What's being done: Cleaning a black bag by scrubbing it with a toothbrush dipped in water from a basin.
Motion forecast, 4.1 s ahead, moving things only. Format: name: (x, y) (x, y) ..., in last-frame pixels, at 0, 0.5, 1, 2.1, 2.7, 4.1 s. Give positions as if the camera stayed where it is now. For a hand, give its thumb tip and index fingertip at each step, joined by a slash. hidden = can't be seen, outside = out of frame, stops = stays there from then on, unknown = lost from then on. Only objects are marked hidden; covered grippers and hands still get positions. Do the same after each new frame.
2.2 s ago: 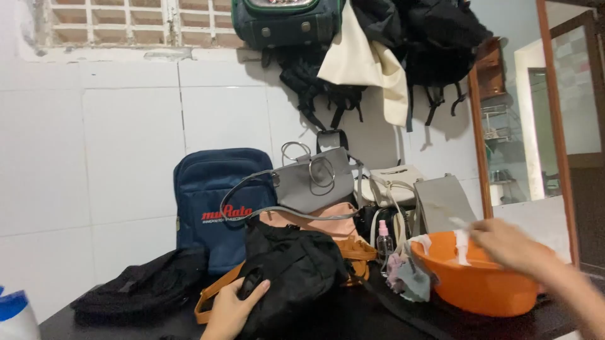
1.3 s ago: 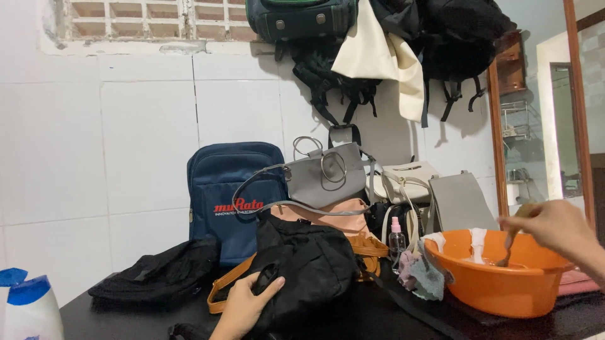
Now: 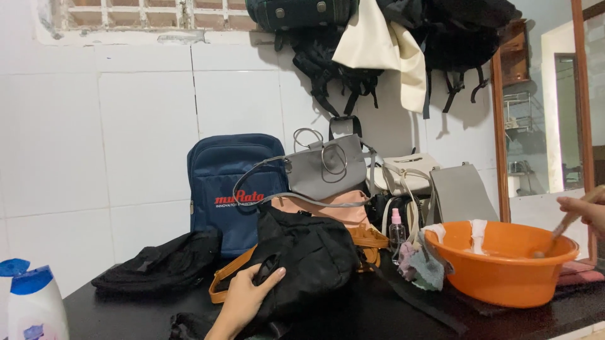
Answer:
white and tan toothbrush: hidden hidden (529, 206) (388, 279) (526, 252) (394, 233)

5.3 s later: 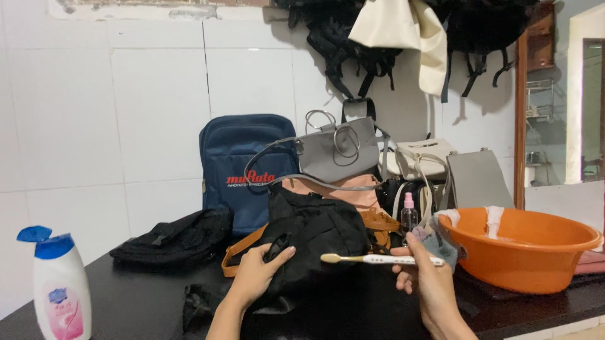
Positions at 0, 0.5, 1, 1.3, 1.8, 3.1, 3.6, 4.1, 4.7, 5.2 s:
white and tan toothbrush: (382, 259) (395, 254) (383, 270) (390, 257) (391, 264) (407, 262) (408, 269) (409, 270) (407, 264) (406, 266)
left hand: (294, 247)/(269, 265) (296, 247)/(284, 265) (295, 249)/(271, 269) (294, 249)/(283, 267) (295, 251)/(275, 270) (294, 250)/(276, 271) (295, 251)/(273, 270) (295, 251)/(279, 271) (295, 251)/(279, 271) (295, 251)/(274, 270)
right hand: (409, 236)/(390, 251) (423, 237)/(409, 249) (405, 240)/(392, 261) (416, 232)/(398, 252) (410, 235)/(400, 257) (436, 242)/(418, 256) (440, 246)/(423, 262) (441, 245)/(422, 261) (437, 243)/(420, 258) (434, 251)/(420, 257)

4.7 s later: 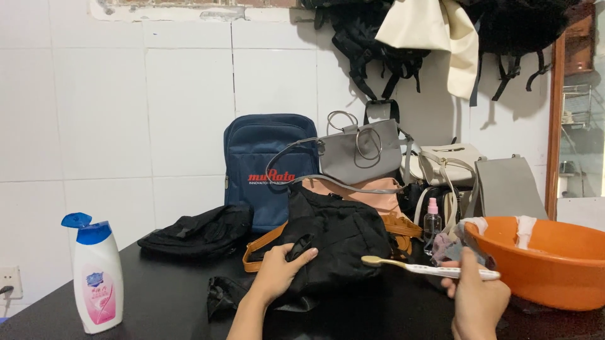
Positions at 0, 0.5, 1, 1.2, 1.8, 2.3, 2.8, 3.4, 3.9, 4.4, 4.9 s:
white and tan toothbrush: (430, 269) (429, 271) (420, 272) (406, 270) (425, 276) (424, 278) (424, 280) (409, 274) (424, 274) (429, 274) (430, 272)
right hand: (464, 250)/(445, 264) (460, 258)/(445, 263) (451, 253)/(438, 260) (437, 246)/(419, 261) (461, 256)/(442, 267) (467, 253)/(442, 268) (460, 251)/(441, 270) (439, 241)/(421, 268) (464, 251)/(441, 264) (471, 252)/(445, 265) (473, 249)/(447, 261)

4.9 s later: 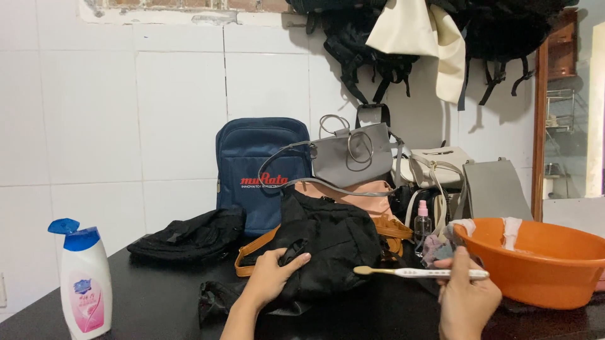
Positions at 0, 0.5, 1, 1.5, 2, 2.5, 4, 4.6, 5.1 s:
white and tan toothbrush: (420, 273) (397, 278) (408, 272) (419, 281) (398, 270) (387, 272) (399, 282) (405, 276) (395, 285)
left hand: (310, 253)/(294, 273) (309, 254)/(292, 273) (309, 253)/(292, 273) (310, 256)/(286, 273) (309, 257)/(285, 273) (309, 256)/(284, 273) (311, 257)/(284, 273) (310, 257)/(286, 274) (311, 258)/(281, 271)
right hand: (461, 249)/(436, 262) (410, 256)/(414, 285) (426, 243)/(409, 259) (445, 253)/(426, 267) (414, 250)/(400, 264) (399, 254)/(390, 272) (413, 251)/(399, 273) (423, 252)/(409, 267) (409, 254)/(397, 277)

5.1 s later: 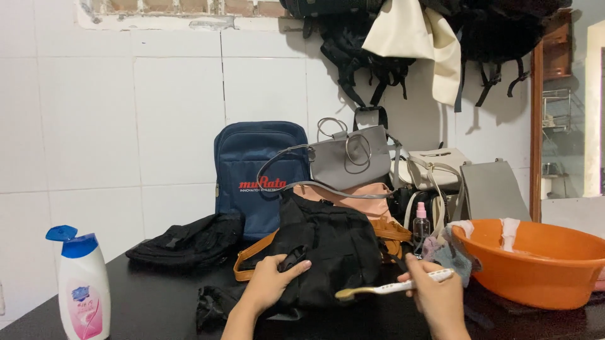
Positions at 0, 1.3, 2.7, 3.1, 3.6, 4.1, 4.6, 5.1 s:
white and tan toothbrush: (395, 286) (425, 285) (393, 278) (392, 282) (393, 283) (393, 283) (393, 283) (404, 269)
right hand: (408, 255)/(397, 279) (448, 269)/(433, 273) (406, 253)/(396, 273) (402, 253)/(394, 279) (406, 254)/(396, 278) (405, 254)/(396, 278) (405, 255)/(396, 278) (421, 245)/(407, 266)

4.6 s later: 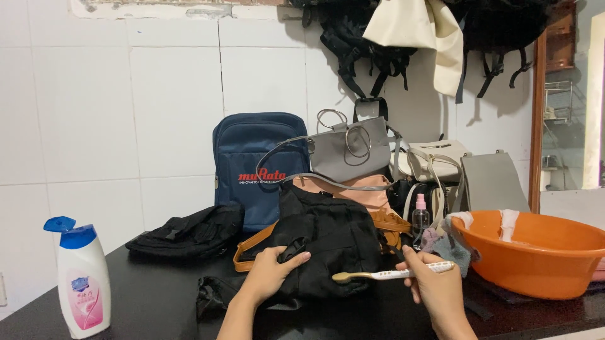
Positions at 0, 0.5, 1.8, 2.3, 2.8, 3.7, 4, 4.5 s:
white and tan toothbrush: (393, 274) (404, 261) (383, 266) (396, 260) (388, 271) (381, 270) (383, 276) (383, 280)
left hand: (309, 253)/(284, 269) (309, 252)/(288, 270) (308, 251)/(295, 270) (309, 250)/(284, 269) (308, 242)/(296, 255) (306, 241)/(294, 255) (306, 242)/(300, 249) (304, 242)/(293, 256)
right hand: (406, 246)/(396, 269) (422, 236)/(407, 257) (394, 245)/(385, 265) (412, 239)/(399, 259) (401, 247)/(394, 274) (388, 249)/(382, 274) (392, 249)/(387, 276) (391, 249)/(386, 279)

